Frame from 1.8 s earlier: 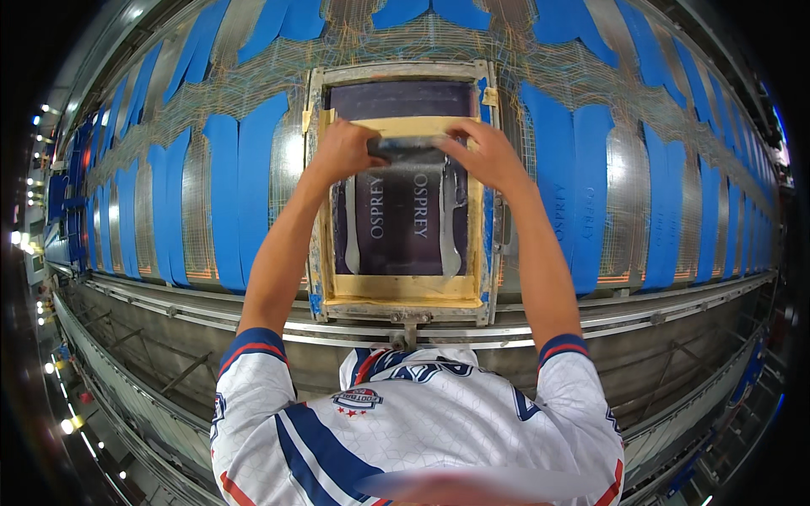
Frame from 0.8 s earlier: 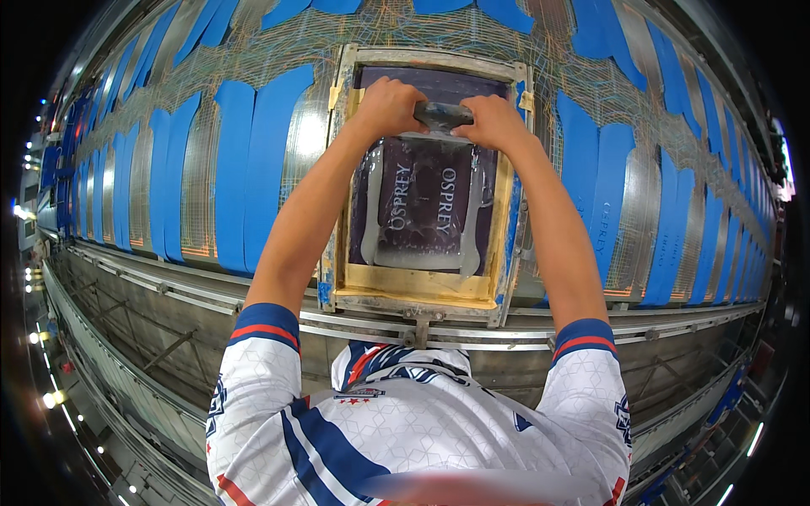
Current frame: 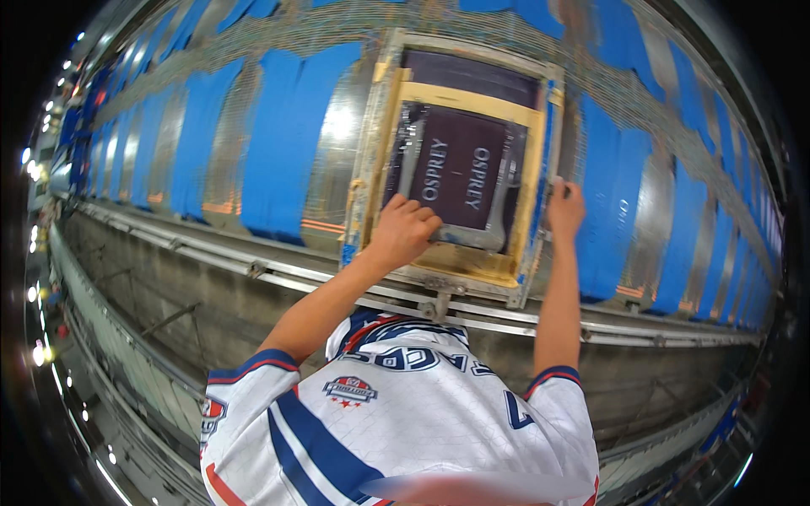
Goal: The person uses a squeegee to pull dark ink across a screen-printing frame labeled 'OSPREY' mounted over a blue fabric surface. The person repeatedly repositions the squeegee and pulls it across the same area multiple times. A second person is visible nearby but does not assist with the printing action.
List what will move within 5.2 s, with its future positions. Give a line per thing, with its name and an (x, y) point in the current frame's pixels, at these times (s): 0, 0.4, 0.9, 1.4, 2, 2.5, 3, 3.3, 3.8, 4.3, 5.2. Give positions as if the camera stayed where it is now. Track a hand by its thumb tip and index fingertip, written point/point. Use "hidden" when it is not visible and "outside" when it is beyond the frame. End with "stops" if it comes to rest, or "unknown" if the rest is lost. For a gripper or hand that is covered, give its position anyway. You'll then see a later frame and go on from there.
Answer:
OSPREY screen-printing frame: (456, 164) (392, 147) (305, 138) (295, 141) (295, 141) (295, 141) (295, 141) (318, 149) (225, 141) (228, 142) (208, 143)
gray squeegee: (453, 233) (376, 214) (280, 217) (299, 101) (288, 194) (309, 87) (285, 204) (286, 209) (204, 195) (210, 184) (205, 190)
left hand: (428, 240)/(434, 225) (355, 220)/(354, 204) (268, 228)/(263, 212) (290, 116)/(286, 101) (279, 199)/(271, 188) (297, 104)/(297, 86) (274, 211)/(269, 202) (272, 214)/(272, 202) (198, 199)/(194, 189) (202, 190)/(201, 176) (200, 196)/(197, 184)
right hand: (559, 179)/(563, 184) (497, 156)/(500, 161) (391, 136)/(396, 141) (308, 99)/(330, 94) (304, 199)/(309, 186) (319, 101)/(332, 91) (328, 171)/(343, 160) (407, 140)/(418, 148) (279, 126)/(287, 134) (280, 130)/(291, 133) (215, 194)/(217, 183)

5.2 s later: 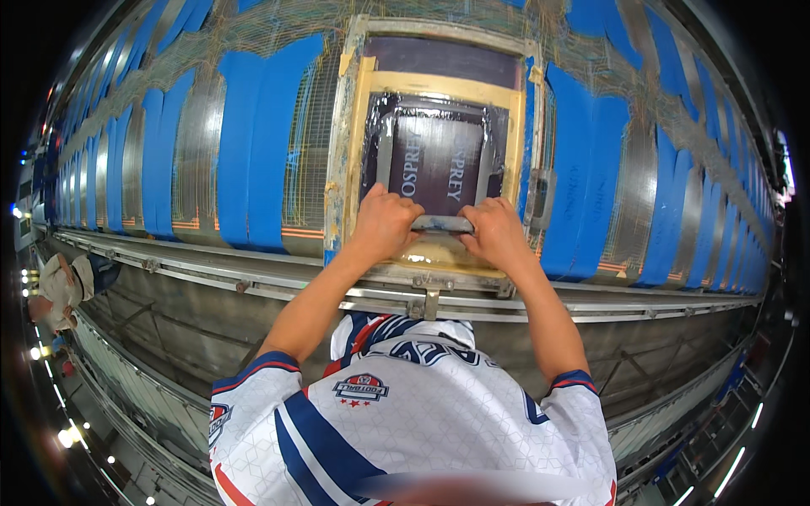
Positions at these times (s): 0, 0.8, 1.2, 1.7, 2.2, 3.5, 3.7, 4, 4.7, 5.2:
OSPREY screen-printing frame: (434, 154) (434, 154) (441, 152) (324, 142) (275, 147) (265, 148) (265, 148) (265, 148) (272, 141) (278, 140)
gray squeegee: (437, 225) (442, 210) (442, 232) (317, 216) (261, 222) (271, 90) (271, 102) (262, 214) (250, 133) (253, 234)
left hand: (420, 232)/(414, 215) (423, 214)/(419, 199) (414, 241)/(418, 229) (299, 223)/(297, 209) (250, 236)/(244, 220) (260, 107)/(260, 88) (261, 121)/(258, 102) (251, 219)/(246, 205) (241, 145)/(236, 130) (236, 237)/(241, 227)
right hand: (462, 232)/(468, 217) (465, 216)/(470, 201) (547, 162)/(552, 165) (432, 136)/(438, 138) (360, 131)/(372, 138) (289, 98)/(294, 85) (287, 113)/(293, 99) (276, 214)/(277, 196) (360, 125)/(371, 135) (369, 113)/(376, 119)

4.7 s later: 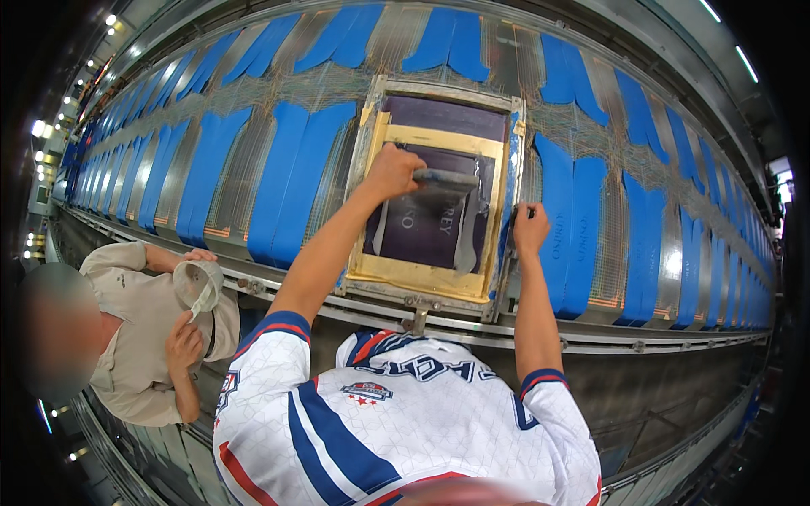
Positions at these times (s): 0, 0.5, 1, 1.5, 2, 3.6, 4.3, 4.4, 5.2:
gray squeegee: (437, 182) (427, 273) (413, 261) (426, 247) (436, 238) (405, 176) (431, 204) (428, 219) (432, 214)
left hand: (424, 190)/(423, 174) (401, 274)/(413, 265) (383, 265)/(397, 249) (410, 235)/(426, 235) (428, 226)/(441, 234) (400, 195)/(387, 190) (413, 205)/(413, 196) (409, 222)/(410, 214) (413, 216)/(414, 206)
right hand: (525, 202)/(528, 211) (530, 194)/(531, 200) (511, 198)/(512, 205) (514, 199)/(517, 202) (509, 199)/(511, 201) (511, 200)/(514, 203) (452, 213)/(456, 202) (450, 230)/(452, 217) (452, 226)/(457, 213)

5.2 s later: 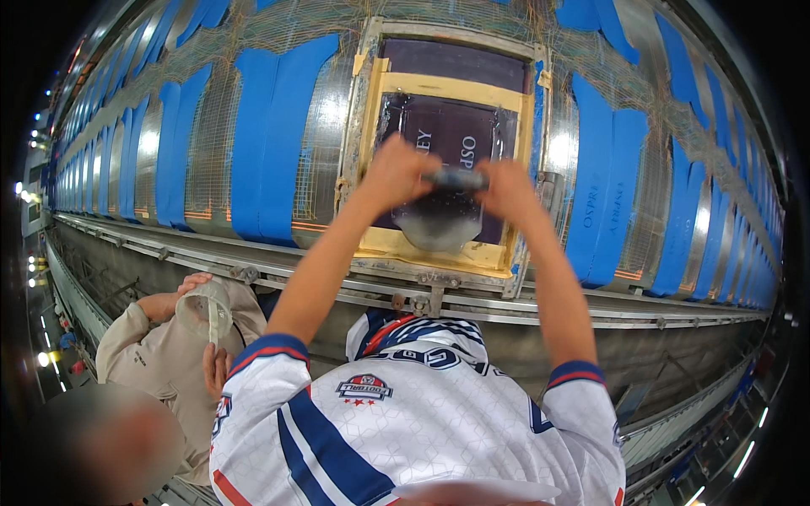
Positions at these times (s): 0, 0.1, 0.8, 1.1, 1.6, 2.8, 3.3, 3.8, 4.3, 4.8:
OSPREY screen-printing frame: (445, 156) (445, 156) (455, 150) (436, 148) (441, 149) (438, 150) (438, 150) (438, 150) (437, 146) (292, 139)
gray squeegee: (452, 181) (442, 224) (448, 213) (431, 214) (435, 239) (447, 180) (454, 99) (439, 224) (432, 223) (279, 213)
left hand: (430, 186)/(430, 177) (418, 229)/(426, 218) (430, 224)/(426, 212) (413, 219)/(410, 205) (415, 248)/(413, 234) (427, 188)/(421, 175) (439, 114)/(430, 97) (414, 227)/(415, 215) (402, 229)/(406, 217) (265, 224)/(259, 212)
right hand: (475, 193)/(480, 177) (466, 237)/(468, 218) (560, 149)/(562, 152) (538, 155)/(540, 153) (545, 158)/(546, 161) (471, 195)/(473, 178) (473, 117)/(478, 103) (507, 171)/(522, 158) (555, 148)/(556, 154) (383, 126)/(392, 130)

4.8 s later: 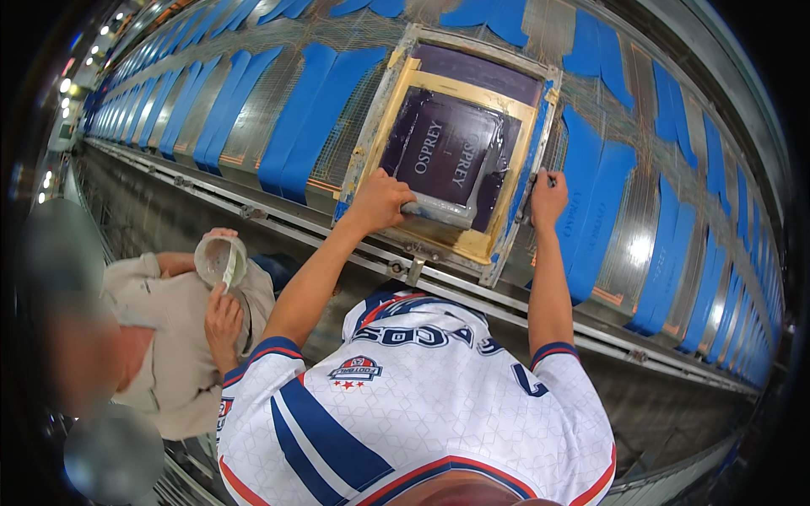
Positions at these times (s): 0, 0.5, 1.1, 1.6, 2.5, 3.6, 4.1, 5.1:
gray squeegee: (432, 213) (452, 150) (442, 191) (466, 105) (440, 203) (448, 161) (437, 215) (463, 133)
left hand: (409, 218)/(410, 203) (430, 157)/(431, 140) (424, 196)/(423, 184) (452, 115)/(452, 98) (421, 200)/(423, 187) (426, 162)/(431, 154) (413, 223)/(421, 210) (438, 137)/(437, 123)
right hand: (541, 170)/(543, 177) (532, 172)/(542, 177) (462, 205)/(469, 194) (482, 120)/(492, 112) (541, 158)/(553, 160) (544, 172)/(548, 178) (549, 171)/(551, 178) (510, 142)/(521, 140)

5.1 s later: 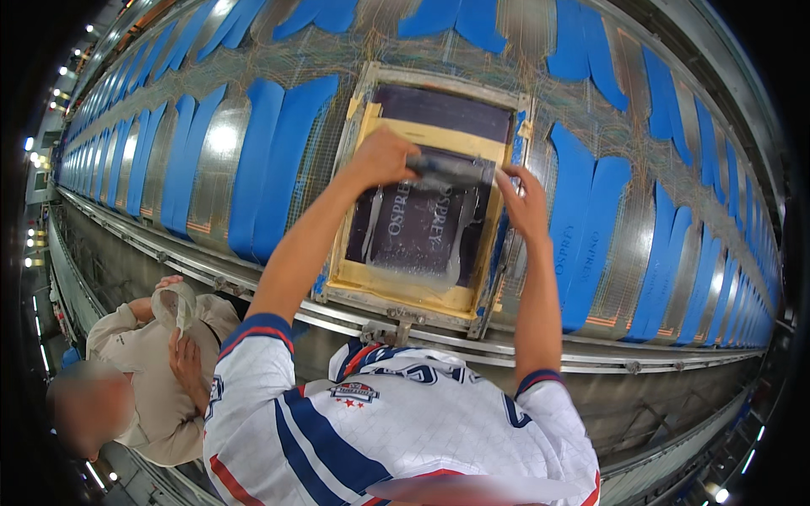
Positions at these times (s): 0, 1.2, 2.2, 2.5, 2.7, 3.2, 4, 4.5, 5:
gray squeegee: (440, 171) (440, 148) (415, 256) (422, 269) (421, 282) (440, 161) (417, 275) (434, 242) (444, 160)
left hand: (414, 180)/(410, 163) (427, 159)/(420, 142) (403, 259)/(402, 248) (404, 270)/(406, 260) (399, 292)/(400, 277) (425, 169)/(418, 156) (388, 275)/(393, 266) (417, 248)/(411, 234) (430, 171)/(427, 152)
right hand: (493, 179)/(504, 172) (460, 163)/(465, 151) (362, 483)/(377, 484) (534, 206)/(542, 209) (524, 210)/(527, 215) (526, 213)/(528, 217) (522, 211)/(522, 213) (522, 213)/(521, 217) (461, 174)/(471, 165)

